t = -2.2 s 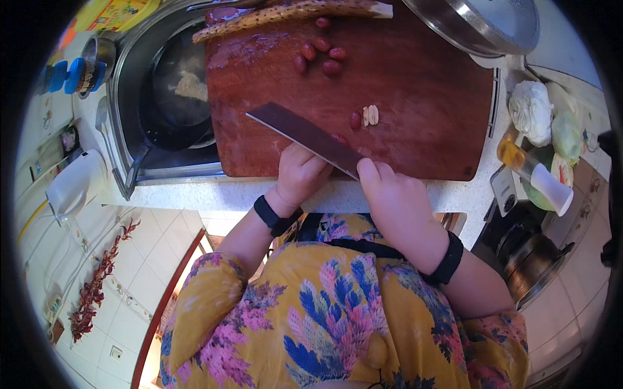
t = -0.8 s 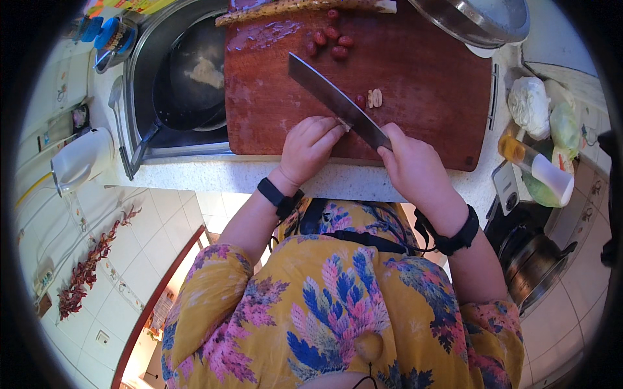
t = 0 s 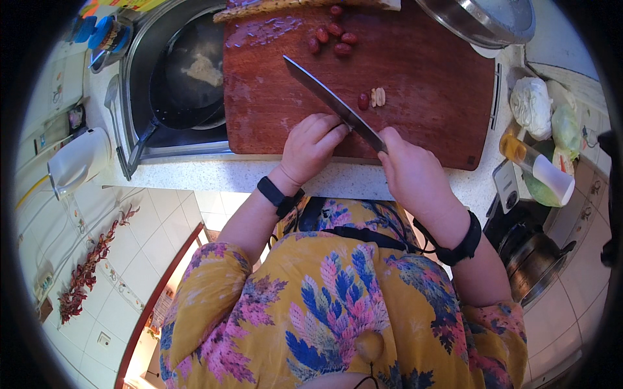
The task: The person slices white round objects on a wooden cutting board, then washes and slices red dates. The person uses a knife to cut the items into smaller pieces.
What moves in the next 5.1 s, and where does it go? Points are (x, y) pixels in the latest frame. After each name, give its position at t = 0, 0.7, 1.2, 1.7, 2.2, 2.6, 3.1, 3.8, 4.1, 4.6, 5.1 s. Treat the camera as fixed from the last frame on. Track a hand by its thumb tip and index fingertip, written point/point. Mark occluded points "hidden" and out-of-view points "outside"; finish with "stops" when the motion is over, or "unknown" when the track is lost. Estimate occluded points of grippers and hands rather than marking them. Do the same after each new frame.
steel cleaver: (334, 103) (329, 103) (344, 94) (323, 104) (342, 91) (344, 94) (335, 97) (328, 104) (327, 103) (337, 100) (342, 93)
right hand: (384, 154)/(386, 145) (379, 151)/(382, 141) (378, 140)/(387, 123) (378, 156)/(372, 138) (377, 138)/(383, 119) (385, 151)/(384, 130) (383, 151)/(381, 139) (383, 157)/(379, 146) (377, 158)/(375, 141) (378, 155)/(379, 142) (377, 143)/(383, 122)

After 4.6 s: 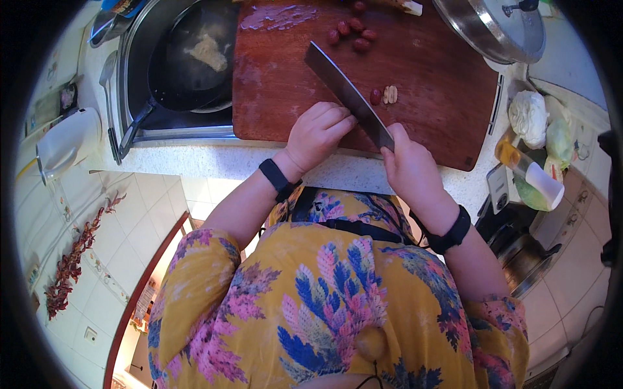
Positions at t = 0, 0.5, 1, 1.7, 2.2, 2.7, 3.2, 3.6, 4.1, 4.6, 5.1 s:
steel cleaver: (349, 93) (355, 87) (350, 88) (332, 95) (345, 87) (354, 77) (372, 98) (366, 122) (378, 129) (393, 104) (361, 96)
red date: (350, 114) (351, 114) (350, 113) hidden hidden hidden hidden (379, 107) (393, 104) (407, 102) (407, 102)
red date: (333, 37) (333, 37) (333, 37) (333, 37) (333, 37) (333, 37) (333, 37) (333, 37) (327, 47) (323, 57) (357, 111)
left hand: (342, 130)/(354, 119) (339, 127)/(351, 118) (338, 127)/(350, 116) (340, 127)/(346, 118) (343, 124)/(347, 118) (341, 122)/(339, 117) (222, 80)/(217, 82) (307, 105)/(313, 93) (347, 76)/(365, 65) (322, 65)/(322, 54) (340, 119)/(351, 107)
right hand: (385, 150)/(387, 137) (384, 138)/(391, 119) (383, 139)/(389, 125) (380, 153)/(377, 141) (374, 145)/(379, 128) (381, 130)/(388, 110) (412, 144)/(410, 129) (414, 154)/(410, 137) (423, 167)/(420, 151) (428, 155)/(427, 138) (402, 150)/(399, 136)

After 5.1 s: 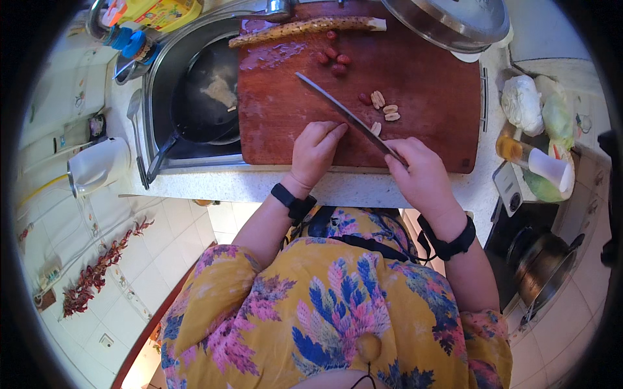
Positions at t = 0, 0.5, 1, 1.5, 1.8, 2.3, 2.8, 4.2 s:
steel cleaver: (346, 115) (314, 125) (308, 120) (308, 122) (309, 117) (326, 104) stops
left hand: (337, 139)/(343, 127) (333, 145)/(339, 139) (335, 147)/(341, 139) (338, 149)/(344, 140) (338, 148)/(343, 136) (336, 150)/(344, 134) (338, 151)/(345, 136) (341, 151)/(348, 140)
right hand: (390, 158)/(387, 146) (374, 161)/(370, 152) (368, 158)/(365, 149) (372, 153)/(366, 147) (367, 143)/(365, 138) (370, 140)/(375, 134) (370, 146)/(373, 139) (368, 150)/(372, 139)

